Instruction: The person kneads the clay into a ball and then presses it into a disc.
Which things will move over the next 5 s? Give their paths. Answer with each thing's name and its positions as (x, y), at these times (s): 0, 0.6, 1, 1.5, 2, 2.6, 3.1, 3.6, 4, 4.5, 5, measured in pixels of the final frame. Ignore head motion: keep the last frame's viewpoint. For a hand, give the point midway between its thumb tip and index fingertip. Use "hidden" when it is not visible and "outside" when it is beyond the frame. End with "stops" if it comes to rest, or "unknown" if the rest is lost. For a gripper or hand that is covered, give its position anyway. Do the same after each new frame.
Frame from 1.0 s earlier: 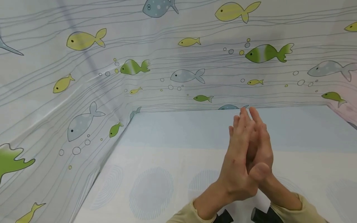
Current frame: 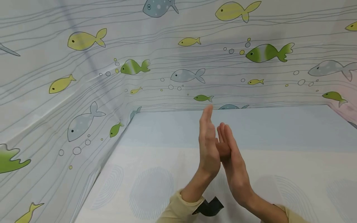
brown clay ball: (223, 150) (232, 152) (249, 154) (246, 148) (234, 157) (223, 155) (227, 156) (250, 155) (250, 149) (245, 152) (226, 150)
left hand: (209, 115) (221, 122) (236, 129) (238, 131) (223, 124) (203, 116) (210, 120) (238, 134) (243, 137) (235, 130) (214, 120)
right hand: (226, 138) (245, 131) (263, 120) (256, 118) (236, 133) (228, 143) (240, 140) (259, 121) (263, 116) (250, 121) (226, 131)

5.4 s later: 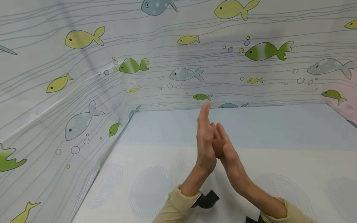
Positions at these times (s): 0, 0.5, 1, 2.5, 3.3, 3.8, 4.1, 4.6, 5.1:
brown clay ball: (218, 148) (212, 144) (212, 145) (221, 135) hidden hidden hidden hidden hidden
left hand: (206, 115) (196, 110) (198, 112) (204, 120) (204, 123) (206, 124) (205, 124) (209, 131) (206, 133)
right hand: (220, 133) (210, 137) (207, 139) (214, 132) (223, 154) (215, 146) (214, 143) (211, 143) (209, 145)

